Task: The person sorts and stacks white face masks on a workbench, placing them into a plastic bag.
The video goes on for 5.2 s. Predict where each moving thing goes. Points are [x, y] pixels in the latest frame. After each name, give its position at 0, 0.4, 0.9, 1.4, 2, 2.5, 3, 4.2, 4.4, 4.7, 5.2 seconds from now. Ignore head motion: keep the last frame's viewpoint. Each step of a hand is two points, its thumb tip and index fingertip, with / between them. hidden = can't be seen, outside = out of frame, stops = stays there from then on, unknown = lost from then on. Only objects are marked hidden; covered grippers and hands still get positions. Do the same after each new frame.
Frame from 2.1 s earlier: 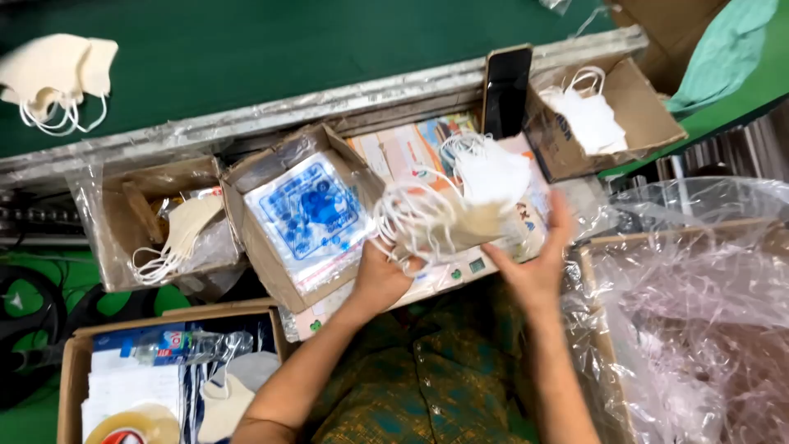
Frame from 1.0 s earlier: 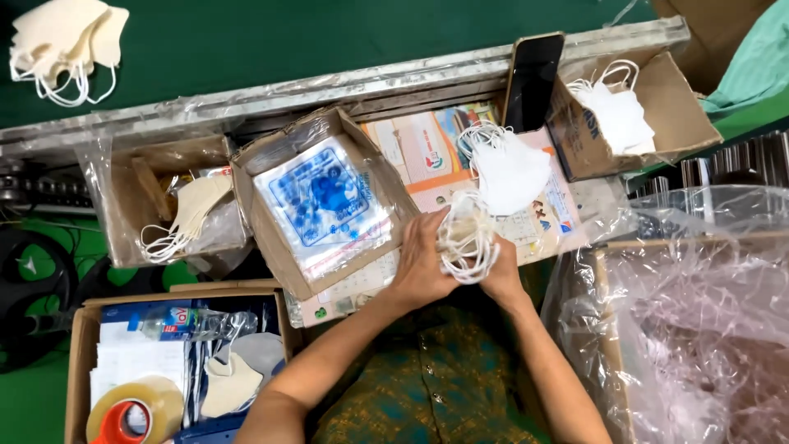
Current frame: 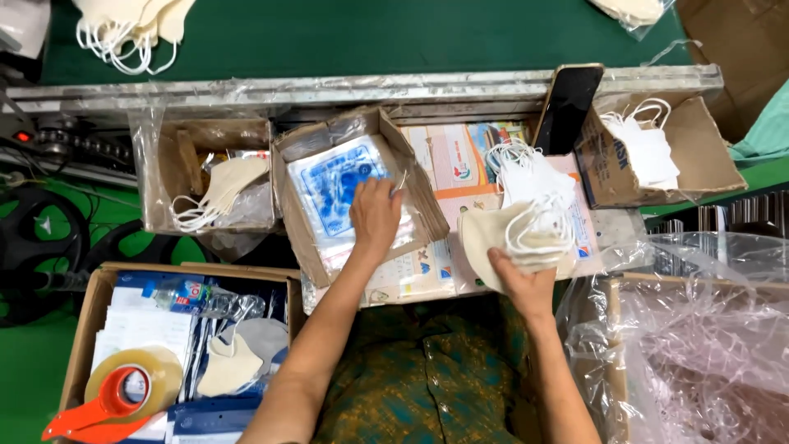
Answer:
stack of cream face masks: [515, 242] [450, 234] [461, 219] [488, 243] [483, 257] [479, 299] [489, 295] [502, 275] [516, 278] [498, 303] [498, 327]
clear plastic bag with blue print: [345, 191] [358, 199] [393, 197] [487, 253] [485, 269] [486, 290] [496, 284] [506, 268] [521, 271] [506, 295] [501, 320]
left hand: [402, 193]/[392, 190] [401, 214]/[400, 205] [403, 213]/[396, 190] [488, 269]/[498, 236] [496, 280]/[501, 255] [493, 288]/[506, 265] [491, 268]/[505, 238] [492, 257]/[494, 213] [502, 268]/[509, 227] [497, 276]/[510, 239] [456, 253]/[471, 259]
right hand: [494, 255]/[505, 238] [438, 252]/[447, 224] [449, 241]/[456, 220] [515, 246]/[517, 241] [506, 278]/[506, 273] [497, 300]/[498, 276] [506, 284]/[510, 267] [736, 378]/[747, 367] [726, 361]/[744, 334] [554, 291]/[541, 272] [585, 306]/[574, 307]

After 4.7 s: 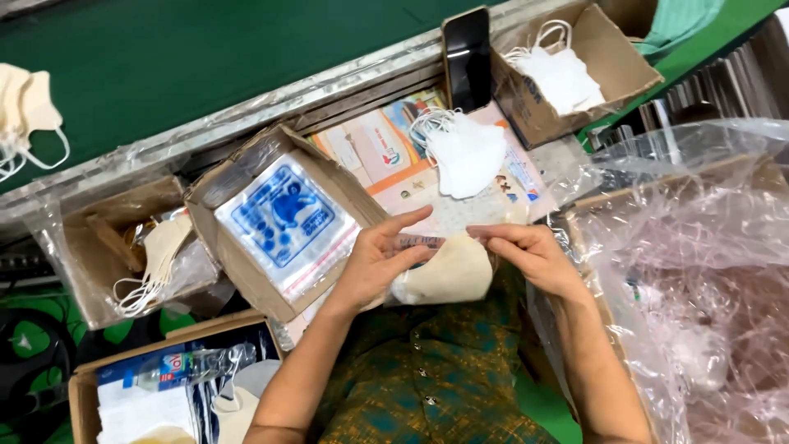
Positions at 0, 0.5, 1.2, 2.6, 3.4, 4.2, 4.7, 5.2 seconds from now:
stack of cream face masks: [446, 273] [452, 295] [374, 16] outside outside hidden hidden hidden
clear plastic bag with blue print: [446, 264] [451, 290] [370, 9] outside outside hidden hidden hidden
stack of cream face masks: [27, 109] [27, 109] [27, 109] [246, 71] [519, 224] [424, 245] [428, 244] [440, 267]
left hand: [425, 250]/[430, 210] [386, 240]/[400, 241] [237, 159]/[217, 140] [221, 95]/[220, 63] [340, 199]/[358, 181] [416, 256]/[401, 223] [426, 257]/[406, 228] [416, 283]/[429, 249]
right hand: [491, 244]/[475, 230] [522, 249]/[512, 253] [419, 41]/[427, 39] [398, 169]/[396, 158] [477, 189]/[482, 162] [439, 255]/[436, 224] [420, 250]/[419, 211] [428, 277]/[422, 256]

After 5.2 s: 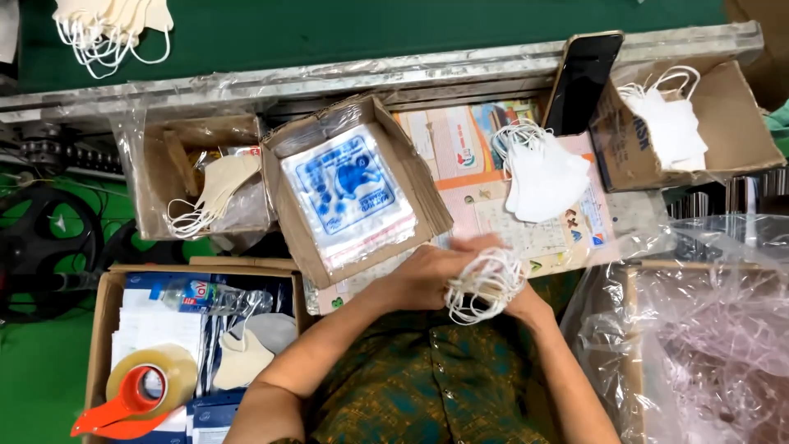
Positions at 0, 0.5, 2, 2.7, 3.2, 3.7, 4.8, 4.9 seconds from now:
stack of cream face masks: [486, 284] [498, 239] [490, 239] [487, 285] [502, 291] [511, 301] [517, 281] [509, 286]
clear plastic bag with blue print: [346, 191] [346, 181] [479, 258] [489, 273] [506, 276] [515, 287] [520, 269] [512, 274]
left hand: [465, 296]/[489, 267] [370, 205]/[371, 205] [488, 256]/[501, 233] [490, 273]/[513, 248] [505, 272]/[528, 243] [518, 281]/[542, 231] [518, 269]/[531, 217] [515, 275]/[530, 221]
right hand: [470, 289]/[470, 267] [482, 260]/[493, 239] [505, 264]/[519, 246] [511, 289]/[514, 269] [521, 287]/[526, 271] [550, 244]/[558, 229] [578, 304]/[597, 244] [569, 278]/[555, 253]

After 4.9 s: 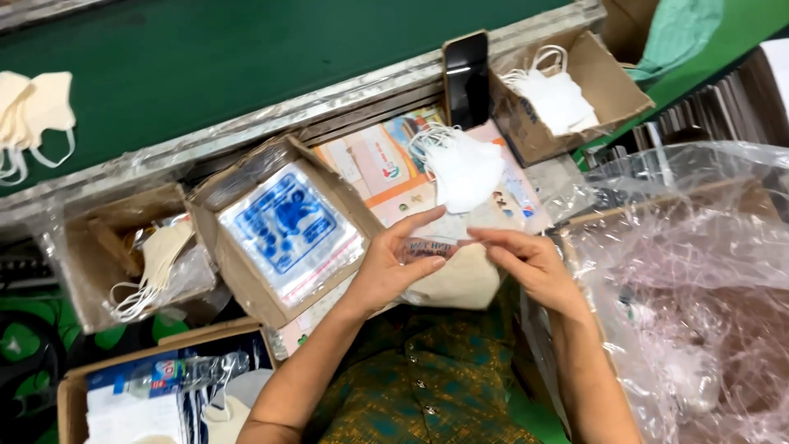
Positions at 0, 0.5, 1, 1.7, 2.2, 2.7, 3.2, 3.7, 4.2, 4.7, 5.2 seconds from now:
stack of cream face masks: [452, 276] [447, 300] [448, 282] outside outside outside outside outside hidden hidden hidden
clear plastic bag with blue print: [450, 264] [443, 294] [444, 276] outside outside outside outside outside hidden hidden hidden
stack of cream face masks: [33, 113] [33, 113] [33, 113] [33, 113] [33, 113] [195, 58] [421, 245] [426, 215] [417, 261] [431, 306] [447, 238]
left hand: [440, 262]/[441, 210] [393, 254]/[419, 238] [383, 231]/[380, 240] [221, 175]/[202, 155] [199, 95]/[117, 48] [169, 83]/[159, 54] [308, 217]/[334, 193] [418, 250]/[403, 220] [417, 280]/[388, 230] [410, 317]/[418, 302] [318, 240]/[317, 241]
right hand: [492, 252]/[477, 233] [500, 262]/[479, 244] [502, 248]/[516, 252] [358, 136]/[349, 123] [395, 217]/[395, 212] [400, 206]/[403, 195] [440, 231]/[421, 192] [434, 238]/[449, 210] [424, 270]/[427, 241] [412, 285]/[409, 226] [429, 261]/[433, 236]

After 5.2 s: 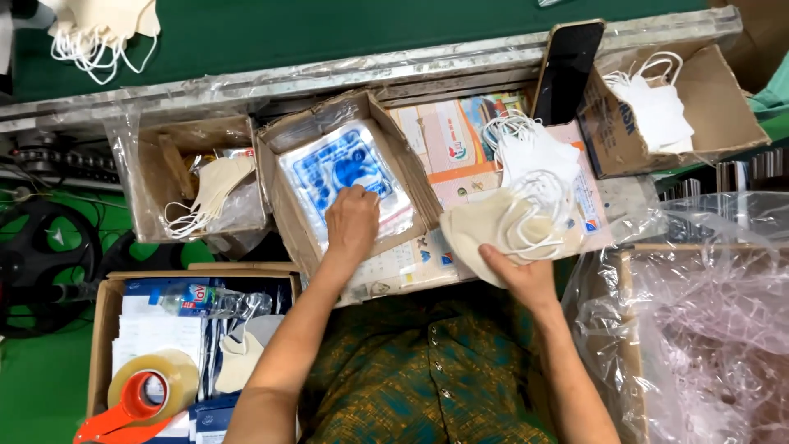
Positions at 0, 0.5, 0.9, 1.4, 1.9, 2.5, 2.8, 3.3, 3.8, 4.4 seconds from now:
stack of cream face masks: [503, 232] [477, 226] [477, 236] [562, 252] [506, 263] [521, 300] [537, 309] [558, 283] [545, 294] [553, 249]
clear plastic bag with blue print: [344, 183] [372, 192] [458, 228] [481, 250] [468, 263] [493, 273] [505, 282] [529, 264] [529, 274] [537, 240]
left hand: [375, 203]/[373, 203] [411, 203]/[412, 198] [445, 237]/[440, 177] [444, 233]/[443, 172] [469, 259]/[485, 233] [480, 270]/[495, 239] [490, 271]/[507, 240] [501, 253]/[515, 193] [504, 278]/[531, 218] [501, 244]/[503, 176]
right hand: [485, 251]/[494, 227] [457, 240]/[472, 212] [470, 242]/[476, 221] [527, 259]/[524, 235] [486, 262]/[494, 251] [488, 280]/[489, 260] [503, 277]/[508, 263] [561, 235]/[569, 219] [555, 232]/[569, 226] [774, 341]/outside

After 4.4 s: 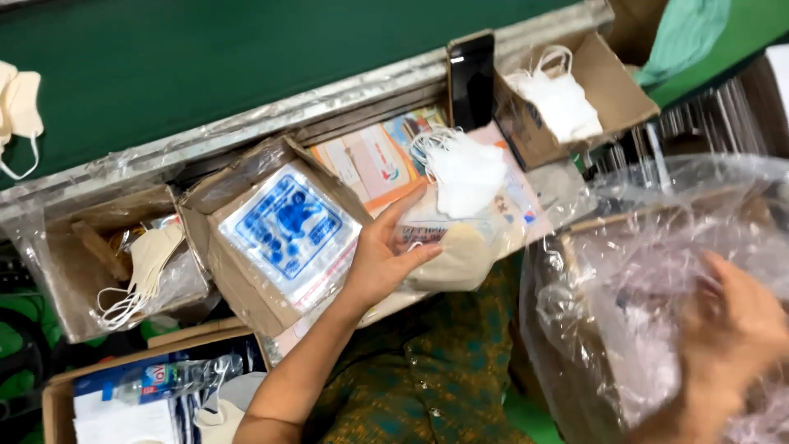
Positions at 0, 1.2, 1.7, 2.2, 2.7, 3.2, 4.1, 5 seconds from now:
stack of cream face masks: [449, 257] [431, 293] outside outside outside outside outside hidden
clear plastic bag with blue print: [446, 248] [431, 286] outside outside outside outside outside hidden
stack of cream face masks: [18, 106] [18, 106] [18, 106] [18, 106] [18, 106] [18, 106] [248, 116] [410, 232]
left hand: [436, 253]/[424, 190] [400, 251]/[398, 255] [240, 184]/[214, 158] [278, 183]/[254, 155] [266, 158]/[247, 129] [269, 121]/[248, 88] [235, 141]/[247, 120] [415, 271]/[401, 220]
right hand: [683, 285]/[694, 260] [498, 270]/[516, 273] [450, 71]/[464, 65] [396, 206]/[389, 202] [397, 217]/[387, 218] [397, 210]/[390, 218] [403, 181]/[399, 166] [433, 242]/[443, 222]

